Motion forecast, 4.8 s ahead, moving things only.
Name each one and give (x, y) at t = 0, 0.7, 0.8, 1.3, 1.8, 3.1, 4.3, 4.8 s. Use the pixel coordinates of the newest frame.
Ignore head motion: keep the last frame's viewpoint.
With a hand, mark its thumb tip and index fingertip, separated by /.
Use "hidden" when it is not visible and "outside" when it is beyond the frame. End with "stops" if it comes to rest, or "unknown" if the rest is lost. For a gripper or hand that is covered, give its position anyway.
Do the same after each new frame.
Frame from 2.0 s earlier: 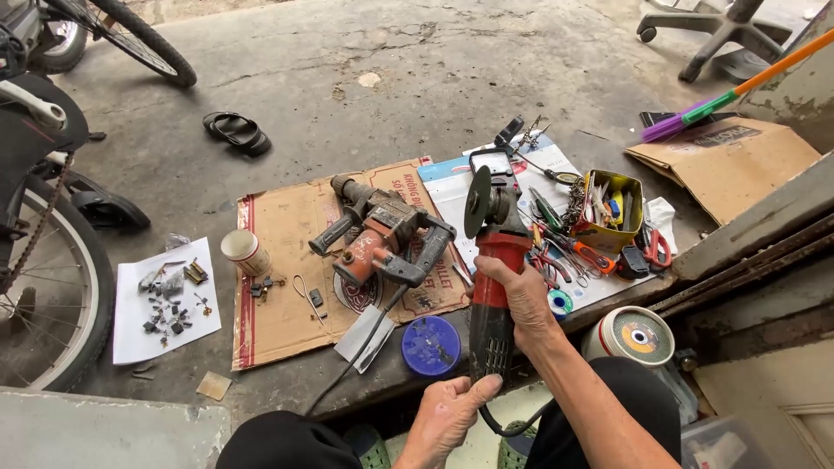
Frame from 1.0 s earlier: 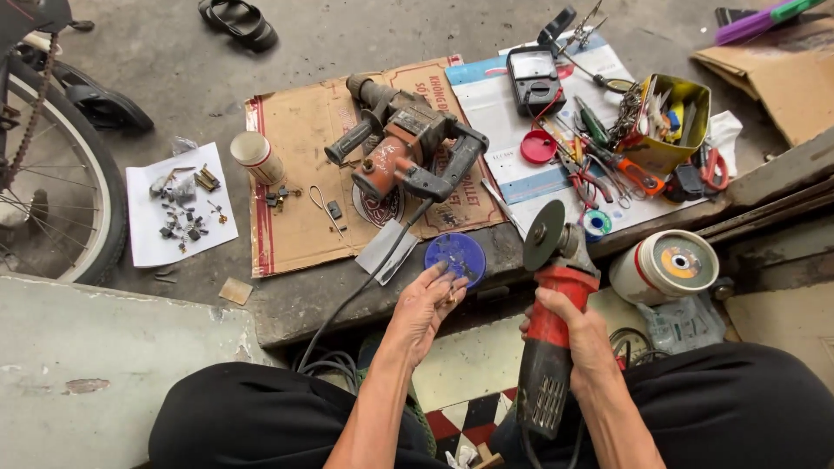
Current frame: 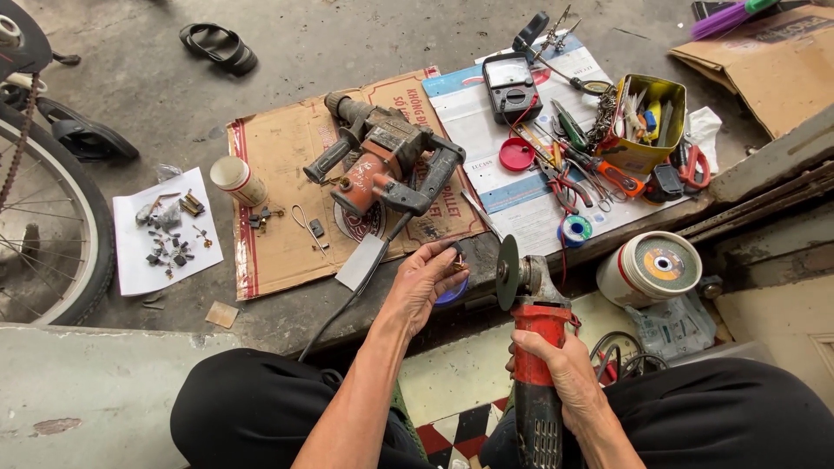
red and black angle grinder: (538, 358) (528, 347) (527, 347) (522, 350) (520, 348) (519, 351) (535, 349) (527, 349)
small carbon brush with spring: (457, 250) (460, 235) (462, 234) (461, 236) (460, 235) (461, 240) (455, 260) (454, 259)
right hand: (521, 336)/(519, 334) (505, 332)/(511, 326) (504, 333)/(508, 325) (498, 334)/(504, 328) (496, 333)/(502, 327) (494, 334)/(499, 326) (513, 333)/(516, 327) (505, 335)/(506, 327)

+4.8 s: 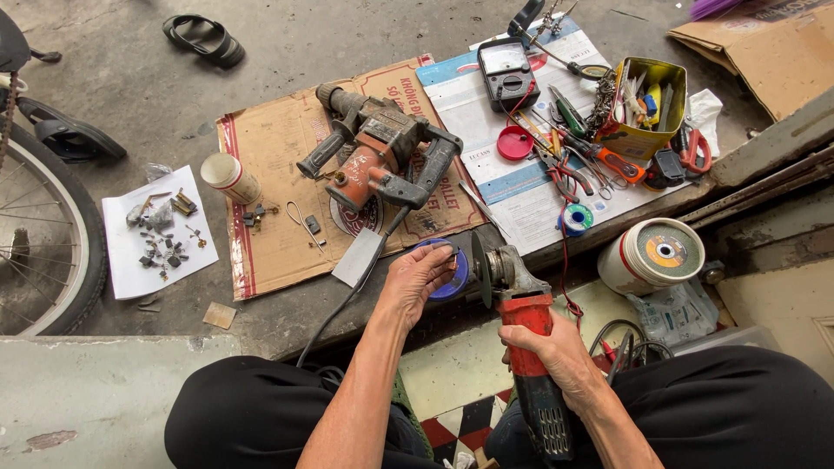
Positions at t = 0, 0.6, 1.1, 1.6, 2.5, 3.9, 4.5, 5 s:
red and black angle grinder: (530, 347) (525, 350) (526, 351) (525, 350) (526, 347) (526, 202) stops
small carbon brush with spring: (453, 255) (458, 242) (457, 243) (458, 243) (460, 246) (466, 88) (466, 94) (467, 103)
left hand: (444, 250)/(446, 247) (450, 248)/(452, 243) (449, 246)/(449, 241) (451, 246)/(453, 241) (454, 249)/(456, 247) (459, 93)/(459, 87) (460, 101)/(460, 93) (460, 107)/(463, 102)
right hand: (507, 333)/(508, 323) (500, 335)/(502, 324) (500, 337)/(503, 327) (500, 336)/(502, 327) (499, 334)/(504, 323) (500, 186)/(503, 188) stops

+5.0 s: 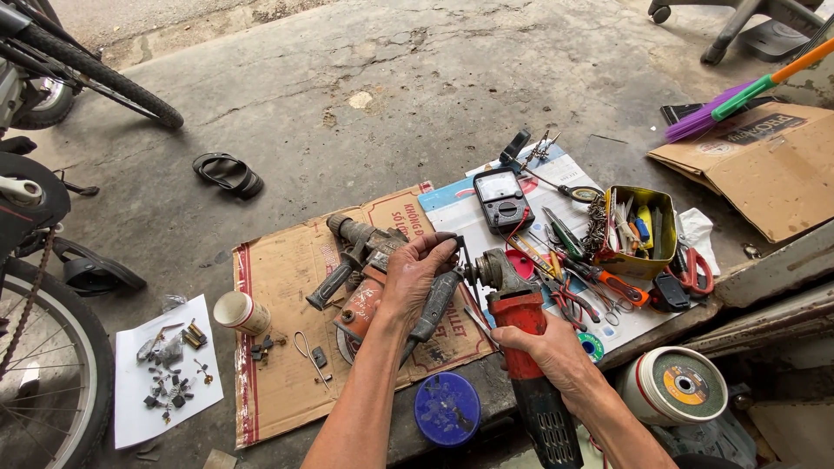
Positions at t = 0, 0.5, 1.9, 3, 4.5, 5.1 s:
red and black angle grinder: (525, 350) (529, 349) (530, 352) (527, 352) (526, 355) (542, 353)
right hand: (500, 336)/(500, 329) (502, 333)/(507, 322) (501, 337)/(506, 328) (500, 337)/(501, 330) (501, 339)/(501, 331) (516, 334)/(517, 324)

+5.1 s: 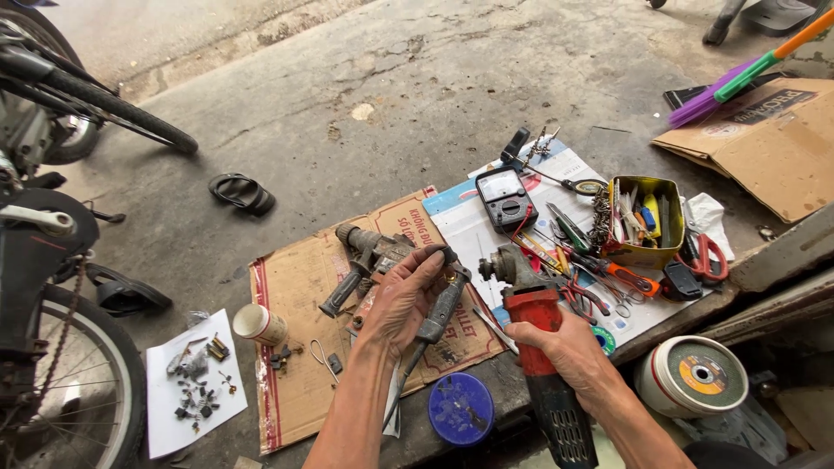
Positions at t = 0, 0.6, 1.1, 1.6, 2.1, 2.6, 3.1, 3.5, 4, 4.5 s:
red and black angle grinder: (540, 347) (556, 344) (538, 344) (529, 342) (529, 341) (528, 340) (536, 350) (534, 365) (527, 367) (525, 367)
small carbon brush with spring: (448, 255) (421, 258) (424, 263) (425, 271) (426, 270) (430, 264) (436, 265) (446, 258) stops
left hand: (437, 262)/(442, 247) (410, 268)/(415, 248) (419, 279)/(417, 258) (408, 276)/(414, 267) (420, 282)/(420, 265) (421, 277)/(421, 262) (426, 271)/(431, 260) (439, 263)/(441, 256) stops
right hand: (511, 329)/(515, 319) (533, 321)/(531, 317) (518, 320)/(513, 316) (505, 318)/(505, 316) (507, 319)/(505, 319) (506, 317)/(505, 316) (511, 329)/(511, 325) (508, 348)/(511, 346) (501, 352)/(505, 348) (500, 354)/(504, 347)

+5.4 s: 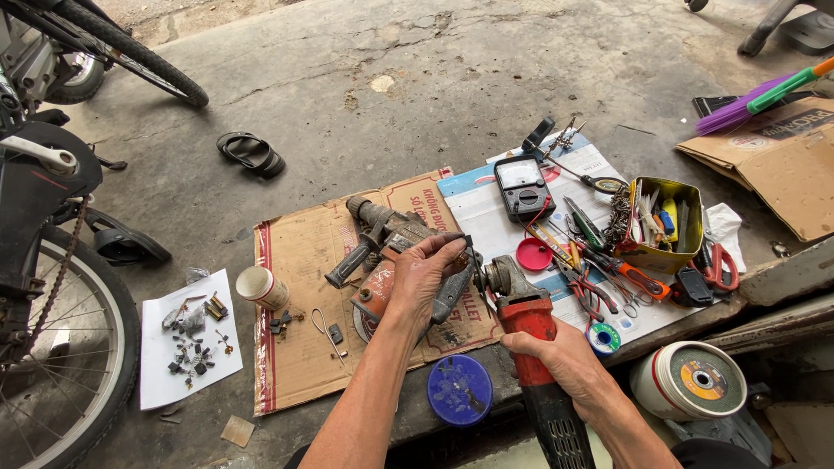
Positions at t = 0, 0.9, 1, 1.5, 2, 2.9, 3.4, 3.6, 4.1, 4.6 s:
left hand: (460, 246)/(461, 237) (459, 248)/(461, 240) (458, 245)/(460, 239) (448, 240)/(447, 231) (444, 238)/(447, 232) (450, 241)/(450, 234) (453, 244)/(455, 234) stops

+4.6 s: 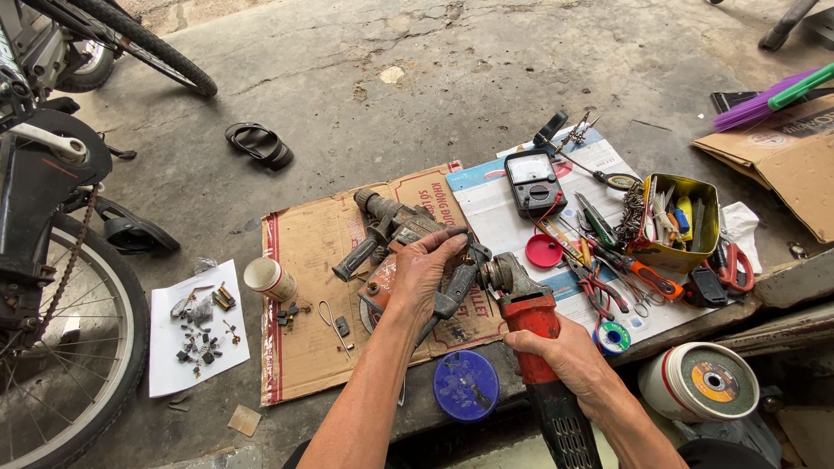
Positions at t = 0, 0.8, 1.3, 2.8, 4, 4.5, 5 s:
left hand: (462, 242)/(463, 231) (463, 244)/(464, 233) (463, 244)/(464, 235) (465, 248)/(462, 237) (465, 250)/(463, 239) (454, 245)/(457, 231) (442, 244)/(449, 230)
right hand: (513, 340)/(513, 331) (513, 339)/(513, 331) (512, 337)/(512, 329) (513, 337)/(514, 330) (513, 337)/(513, 328) (519, 329)/(520, 322) (523, 327)/(524, 323)

